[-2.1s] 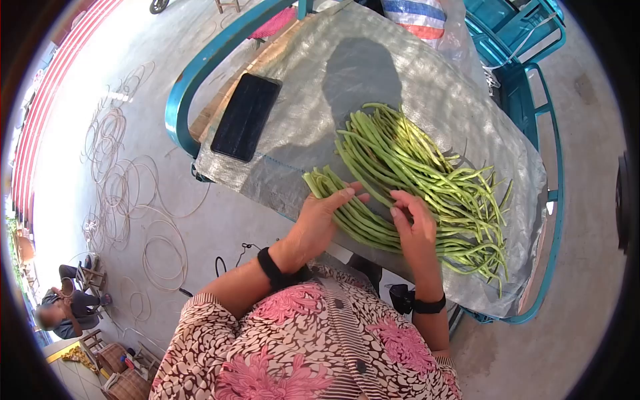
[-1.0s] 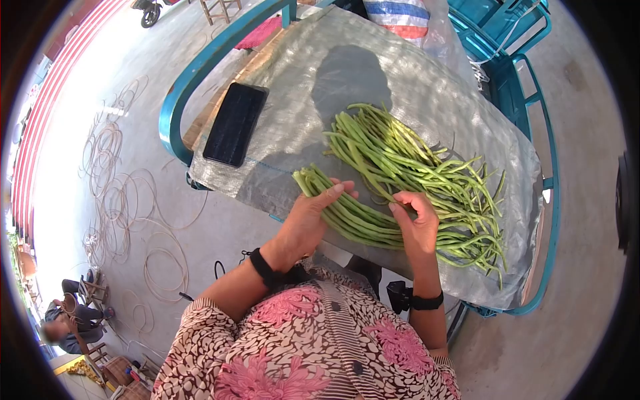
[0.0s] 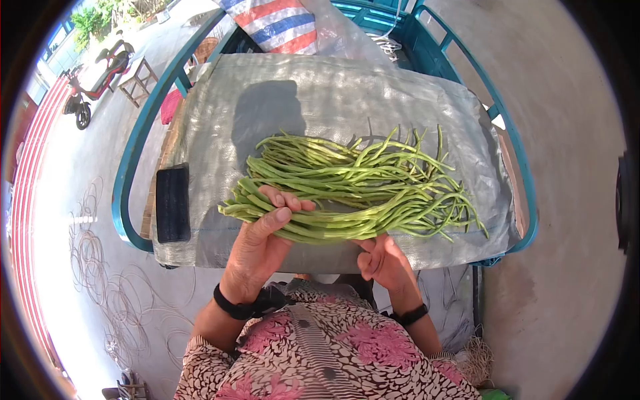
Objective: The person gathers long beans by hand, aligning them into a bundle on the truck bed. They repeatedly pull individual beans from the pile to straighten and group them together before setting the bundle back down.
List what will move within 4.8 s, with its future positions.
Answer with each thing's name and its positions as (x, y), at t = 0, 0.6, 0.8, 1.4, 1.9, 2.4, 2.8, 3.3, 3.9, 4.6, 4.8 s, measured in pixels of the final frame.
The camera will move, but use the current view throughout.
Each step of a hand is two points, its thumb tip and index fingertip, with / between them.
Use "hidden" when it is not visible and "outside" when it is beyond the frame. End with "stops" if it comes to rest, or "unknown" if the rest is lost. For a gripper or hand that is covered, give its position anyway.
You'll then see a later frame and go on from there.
bundle of long green beans: (335, 224) (330, 202) (330, 197) (340, 194) (337, 198) (337, 198) (337, 198) (337, 198) (337, 198) (323, 224) (325, 227)
left hand: (285, 212)/(277, 202) (275, 182)/(274, 181) (273, 178)/(271, 181) (260, 176)/(239, 177) (255, 212)/(247, 199) (266, 215)/(261, 198) (270, 215)/(264, 202) (267, 214)/(266, 203) (260, 207)/(240, 206) (259, 206)/(269, 204) (262, 200)/(272, 197)
right hand: (389, 233)/(362, 221) (391, 197)/(385, 201) (420, 183)/(402, 199) (454, 207)/(462, 201) (422, 214)/(424, 200) (421, 220)/(421, 202) (418, 222)/(420, 203) (396, 219)/(400, 207) (366, 208)/(368, 198) (351, 194)/(351, 183) (347, 199)/(349, 188)

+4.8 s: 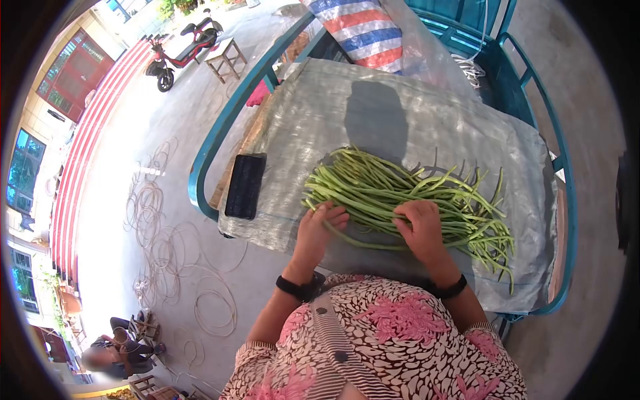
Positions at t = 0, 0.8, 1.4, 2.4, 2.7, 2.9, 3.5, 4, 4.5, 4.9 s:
bundle of long green beans: (372, 240) (367, 237) (378, 235) (371, 243) (370, 244) (370, 244) (361, 243) (389, 240) stops
single long green bean: hidden hidden hidden hidden (396, 207) (384, 207) (370, 234) (417, 229) (413, 246) (413, 237)
left hand: (323, 204)/(333, 203) (315, 206)/(327, 197) (306, 208)/(318, 203) (310, 209)/(321, 210) (310, 210)/(321, 211) (312, 210)/(325, 205) (314, 221)/(320, 214) (313, 212)/(320, 220) (315, 210)/(321, 219) (318, 209)/(322, 222)
right hand: (395, 222)/(398, 213) (385, 246)/(387, 239) (431, 227)/(431, 221) (408, 223)/(409, 213) (402, 212)/(403, 208) (399, 215)/(400, 212) (376, 237)/(376, 233) (459, 225)/(457, 215) (466, 229)/(479, 223) (501, 202)/(504, 193)

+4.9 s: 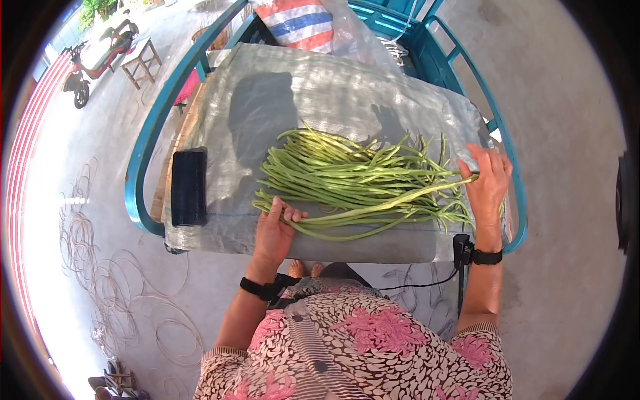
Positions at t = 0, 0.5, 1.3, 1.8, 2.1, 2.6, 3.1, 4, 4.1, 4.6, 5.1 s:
bundle of long green beans: (355, 221) (344, 223) (323, 230) (316, 229) (320, 229) (312, 231) (308, 229) (330, 230) (332, 229) (322, 231) (314, 236)
single long green bean: hidden hidden hidden hidden hidden hidden hidden hidden hidden (336, 155) (325, 210)
left hand: (275, 197)/(282, 210) (276, 197)/(284, 203) (275, 199)/(283, 186) (271, 201)/(277, 188) (270, 203)/(277, 192) (270, 201)/(279, 188) (266, 202)/(273, 196) (264, 203)/(272, 199) (265, 203)/(272, 198) (264, 205)/(271, 197) (264, 205)/(274, 192)
right hand: (465, 159)/(470, 150) (430, 211)/(431, 187) (349, 219)/(345, 212) (343, 224)/(338, 217) (338, 195)/(335, 184) (332, 213)/(327, 206) (332, 226)/(328, 216) (420, 177)/(418, 168) (388, 176)/(384, 161) (347, 162)/(343, 154) (335, 212)/(329, 203)

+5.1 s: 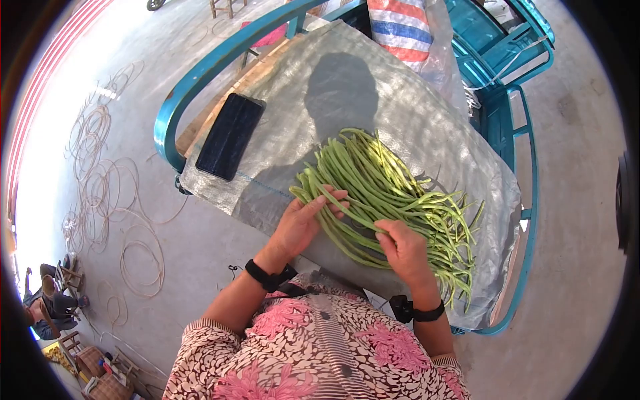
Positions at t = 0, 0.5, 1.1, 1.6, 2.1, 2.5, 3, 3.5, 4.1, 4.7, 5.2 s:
bundle of long green beans: (354, 246) (360, 245) (361, 248) (351, 240) (356, 241) (361, 242) (361, 243) (356, 239) (370, 243) (376, 245) (374, 247)
single long green bean: hidden hidden (492, 170) (366, 230) (370, 229) hidden hidden hidden hidden hidden hidden
right hand: (382, 233)/(382, 223) (393, 203)/(397, 194) (500, 170)/(497, 161) (370, 236)/(371, 226) (378, 225)/(381, 216) (385, 200)/(389, 194) (391, 193)/(395, 192) (373, 226)/(375, 221) (440, 220)/(441, 209) (478, 270)/(482, 255) (451, 271)/(452, 262)

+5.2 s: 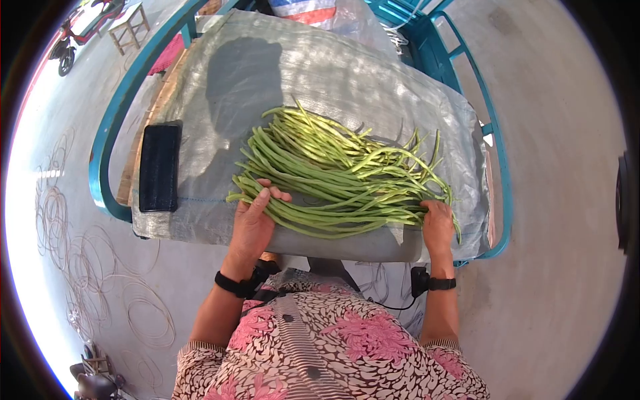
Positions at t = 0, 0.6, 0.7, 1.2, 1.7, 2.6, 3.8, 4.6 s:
bundle of long green beans: (332, 220) (340, 217) (341, 217) (342, 218) (340, 220) (335, 220) (319, 217) (334, 219)
pair of long green beans: hidden hidden hidden hidden (361, 166) (405, 142) (348, 196) (352, 201)
right hand: (429, 212)/(426, 203) (441, 190)/(444, 180) (417, 179)/(417, 168) (363, 173)/(354, 169) (369, 169)/(365, 162) (433, 168)/(434, 156) (357, 228)/(351, 224) (434, 204)/(434, 195)

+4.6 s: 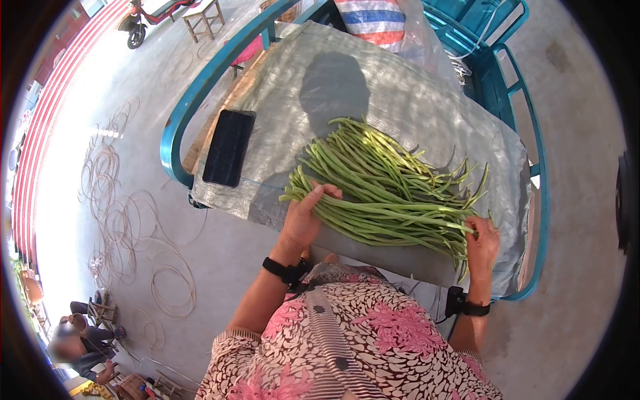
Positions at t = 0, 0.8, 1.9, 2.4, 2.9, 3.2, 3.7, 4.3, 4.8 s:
bundle of long green beans: (375, 223) (370, 224) (369, 225) (372, 224) (368, 224) (369, 226) (362, 226) (357, 219) (352, 219)
left hand: (320, 185)/(321, 187) (322, 190)/(321, 184) (322, 192)/(322, 179) (319, 192)/(323, 183) (321, 195)/(323, 185) (324, 196)/(324, 186) (323, 195)/(323, 185) (323, 191)/(329, 175) (323, 192)/(324, 175)
right hand: (470, 231)/(471, 221) (392, 198)/(394, 189) (388, 221)/(386, 210) (377, 200)/(378, 193) (377, 202)/(375, 193) (360, 200)/(368, 186) (370, 190)/(369, 182) (371, 209)/(364, 193) (366, 209)/(355, 192)

